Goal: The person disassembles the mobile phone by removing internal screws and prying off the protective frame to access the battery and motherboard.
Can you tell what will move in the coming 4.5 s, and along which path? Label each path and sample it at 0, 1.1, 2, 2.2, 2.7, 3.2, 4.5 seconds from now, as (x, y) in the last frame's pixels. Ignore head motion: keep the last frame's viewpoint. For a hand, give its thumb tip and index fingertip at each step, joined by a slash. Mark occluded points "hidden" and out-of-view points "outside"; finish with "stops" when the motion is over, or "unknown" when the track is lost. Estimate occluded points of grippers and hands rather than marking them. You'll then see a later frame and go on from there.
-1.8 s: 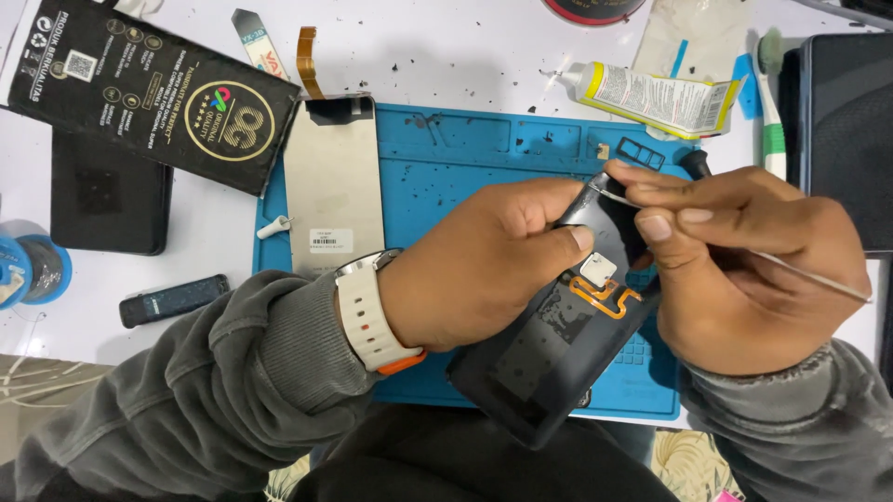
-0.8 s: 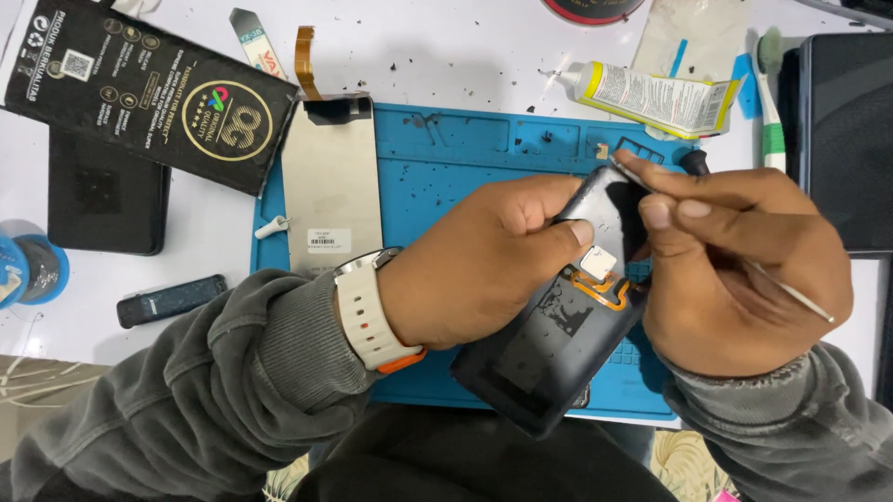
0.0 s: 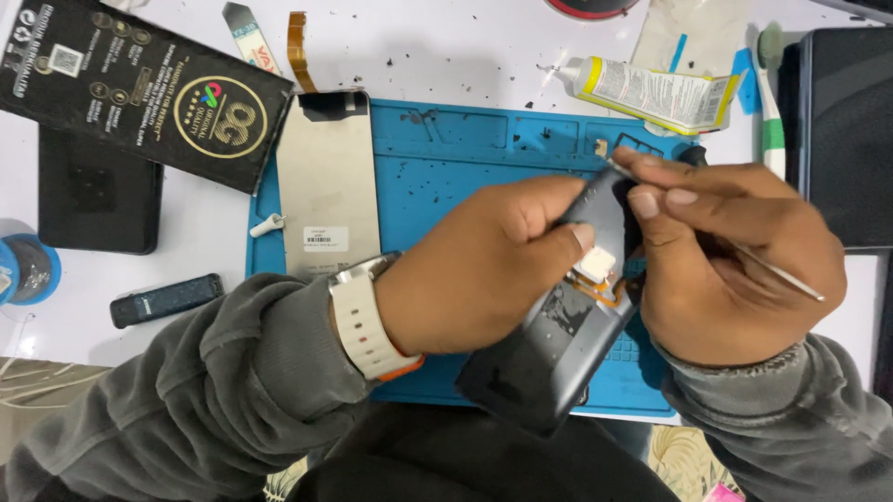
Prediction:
dark gray phone back cover: (564, 307) (557, 291) (565, 287) (564, 287) stops
curved metal tweezers: (723, 237) (698, 286) (730, 256) (713, 252) (713, 254) (706, 269) (707, 250)
left hand: (590, 227)/(557, 256) (581, 207)/(563, 250) (590, 206)/(620, 219) (586, 208)/(611, 230) (585, 209)/(621, 217) (582, 209)/(610, 227) (583, 210)/(618, 212)
right hand: (631, 188)/(670, 210) (610, 234)/(631, 255) (639, 212)/(665, 226) (627, 219)/(646, 225) (630, 220)/(656, 230) (619, 217)/(649, 234) (622, 203)/(658, 218)

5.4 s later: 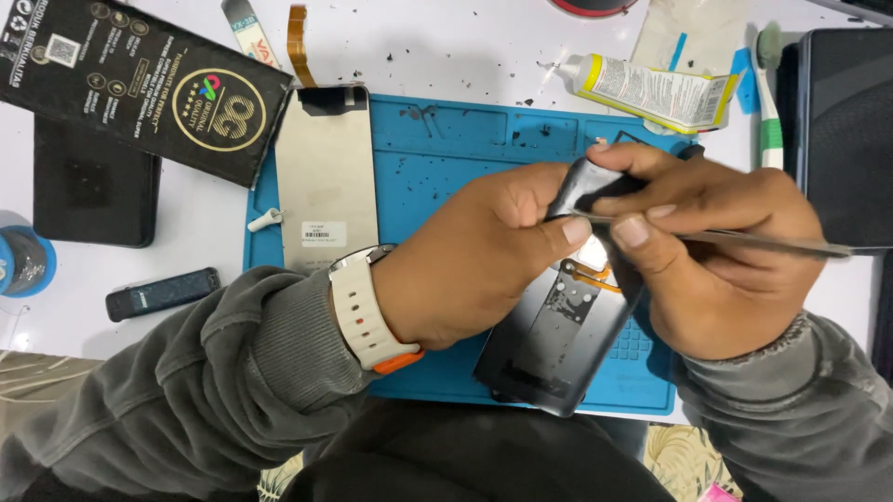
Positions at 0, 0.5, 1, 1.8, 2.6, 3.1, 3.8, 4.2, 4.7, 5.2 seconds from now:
dark gray phone back cover: (569, 290) (565, 291) (567, 276) (556, 262) (538, 182) (560, 230) (563, 232) (567, 211) (622, 330) (614, 338)
curved metal tweezers: (714, 237) (715, 240) (736, 207) (800, 110) (785, 137) (758, 156) (756, 151) (764, 141) (706, 185) (674, 206)
left hand: (592, 221)/(627, 219) (591, 225)/(638, 203) (545, 251)/(621, 208) (539, 116)/(625, 177) (519, 117)/(551, 94) (565, 175)/(610, 161) (566, 176)/(622, 159) (552, 151)/(586, 100) (564, 244)/(589, 247) (547, 267)/(536, 269)
right hand: (622, 222)/(639, 231) (632, 214)/(653, 212) (657, 156)/(708, 173) (845, 96)/(784, 70) (737, 138)/(778, 123) (649, 159)/(735, 150) (630, 188)/(724, 159) (633, 174)/(706, 169) (608, 262)/(666, 231) (597, 273)/(643, 248)

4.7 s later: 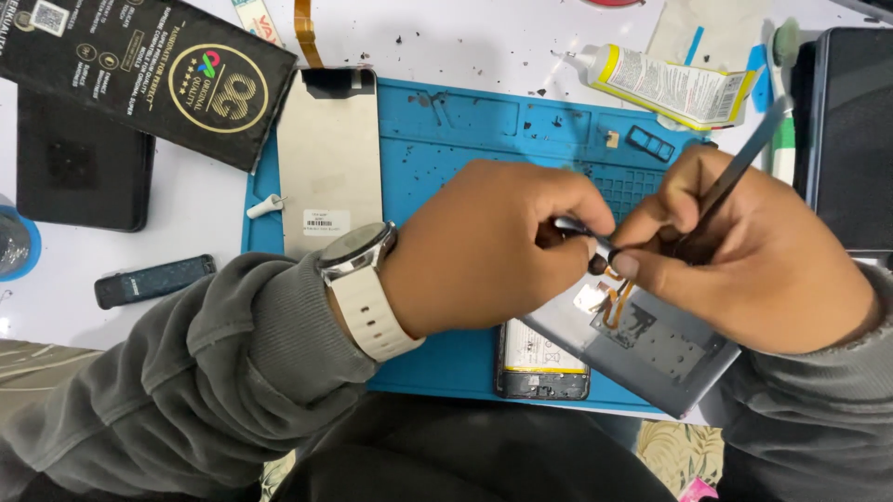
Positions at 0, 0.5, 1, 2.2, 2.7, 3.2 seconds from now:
dark gray phone back cover: (635, 328) (625, 336) (622, 334) (625, 322) (622, 324) (633, 303)
curved metal tweezers: (726, 184) (690, 204) (685, 200) (710, 191) (693, 192) (738, 164)
left hand: (581, 240)/(606, 244) (558, 263)/(547, 265) (562, 249)/(560, 267) (555, 254)/(601, 204) (576, 253)/(618, 197) (577, 217)/(620, 141)
right hand: (620, 259)/(682, 230) (607, 270)/(657, 246) (599, 268)/(653, 241) (620, 266)/(669, 238) (611, 264)/(656, 234) (619, 240)/(688, 214)

